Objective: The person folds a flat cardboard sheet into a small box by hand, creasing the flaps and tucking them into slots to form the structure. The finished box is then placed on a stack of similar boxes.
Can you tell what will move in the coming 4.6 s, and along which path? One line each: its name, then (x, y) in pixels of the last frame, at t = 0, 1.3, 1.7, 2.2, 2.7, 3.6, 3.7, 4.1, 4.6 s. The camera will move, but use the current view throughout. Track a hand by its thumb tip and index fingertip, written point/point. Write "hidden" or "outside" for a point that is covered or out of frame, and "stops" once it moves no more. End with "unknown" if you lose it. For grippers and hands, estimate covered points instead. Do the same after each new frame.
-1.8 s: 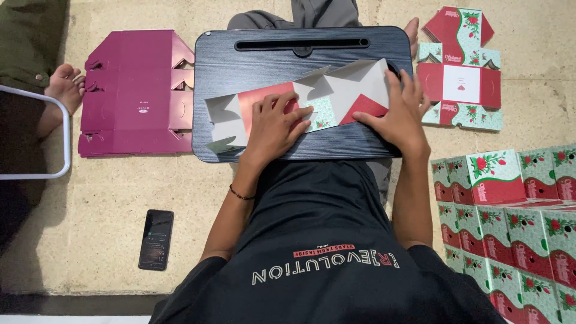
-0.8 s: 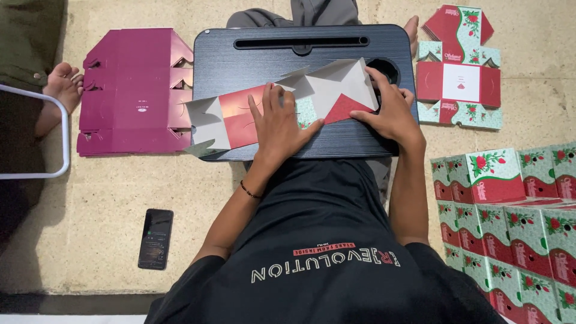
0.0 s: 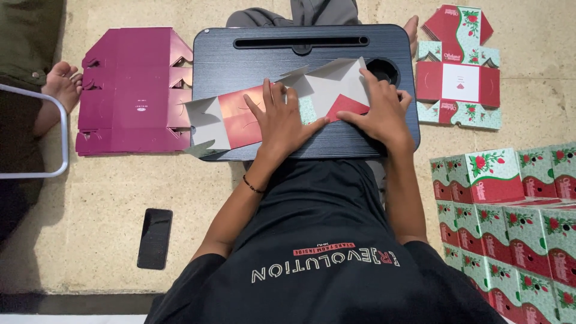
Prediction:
red and green floral cardboard box: (277, 108) (277, 109) (277, 108) (306, 95) (307, 91) (316, 100) (317, 100) (317, 91) (316, 91)
left hand: (327, 120)/(293, 97) (330, 119)/(296, 94) (334, 117)/(295, 91) (310, 109)/(300, 94) (235, 111)/(223, 94) (271, 109)/(268, 105) (276, 109)/(273, 108) (289, 111)/(289, 112) (289, 108)/(292, 109)
right hand: (338, 115)/(362, 71) (341, 119)/(360, 73) (336, 118)/(353, 76) (383, 101)/(389, 100) (335, 104)/(339, 80) (292, 104)/(289, 105) (290, 105)/(287, 106) (291, 103)/(292, 107) (321, 103)/(318, 107)

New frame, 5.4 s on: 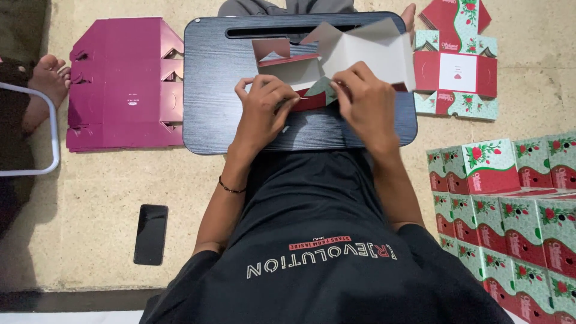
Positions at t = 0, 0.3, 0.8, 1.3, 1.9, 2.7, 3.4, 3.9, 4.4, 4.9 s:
red and green floral cardboard box: (308, 72) (302, 65) (303, 63) (320, 64) (313, 82) (308, 72) (301, 62) (310, 59) (301, 62) (300, 71)
left hand: (296, 99)/(298, 98) (297, 97)/(298, 98) (300, 96)/(302, 96) (256, 79)/(259, 79) (292, 104)/(294, 91) (299, 101)/(301, 101) (291, 94)/(290, 94) (291, 93)/(293, 91) (274, 85)/(276, 80) (237, 35)/(238, 33)
right hand: (332, 85)/(335, 84) (316, 81)/(317, 86) (305, 94)/(306, 92) (344, 73)/(349, 70) (344, 58)/(339, 55) (311, 94)/(308, 99) (330, 83)/(334, 81) (307, 94)/(297, 80) (281, 130)/(273, 100) (337, 12)/(349, 15)

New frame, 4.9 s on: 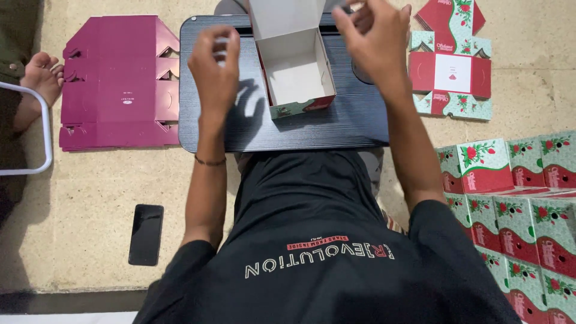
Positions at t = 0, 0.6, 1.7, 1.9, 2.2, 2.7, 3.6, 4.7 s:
red and green floral cardboard box: (297, 70) (300, 75) (291, 83) (293, 84) (295, 84) (299, 84) (298, 79) (298, 76)
left hand: (233, 34)/(235, 32) (235, 10)/(225, 23) (252, 94)/(251, 98) (249, 97)/(252, 99) (249, 100)/(252, 103) (253, 101)/(249, 102) (269, 106)/(267, 97) (268, 101)/(270, 98)
right hand: (334, 11)/(346, 14) (342, 17)/(352, 29) (321, 82)/(325, 100) (324, 82)/(326, 101) (329, 80)/(326, 100) (331, 83)/(328, 99) (332, 100)/(332, 87) (331, 99)/(331, 92)

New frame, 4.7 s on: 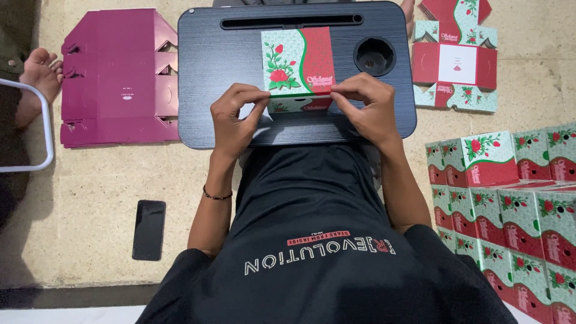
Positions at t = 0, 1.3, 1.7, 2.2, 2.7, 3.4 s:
red and green floral cardboard box: (299, 70) (306, 66) (300, 50) (506, 71) (503, 158) (507, 153)
left hand: (268, 95)/(270, 93) (279, 88)/(269, 69) (262, 71)/(258, 65) (457, 66)/(453, 56) (512, 142)/(504, 126) (506, 149)/(489, 126)
right hand: (332, 93)/(332, 85) (332, 91)/(340, 78) (367, 75)/(350, 69) (322, 102)/(325, 94) stops

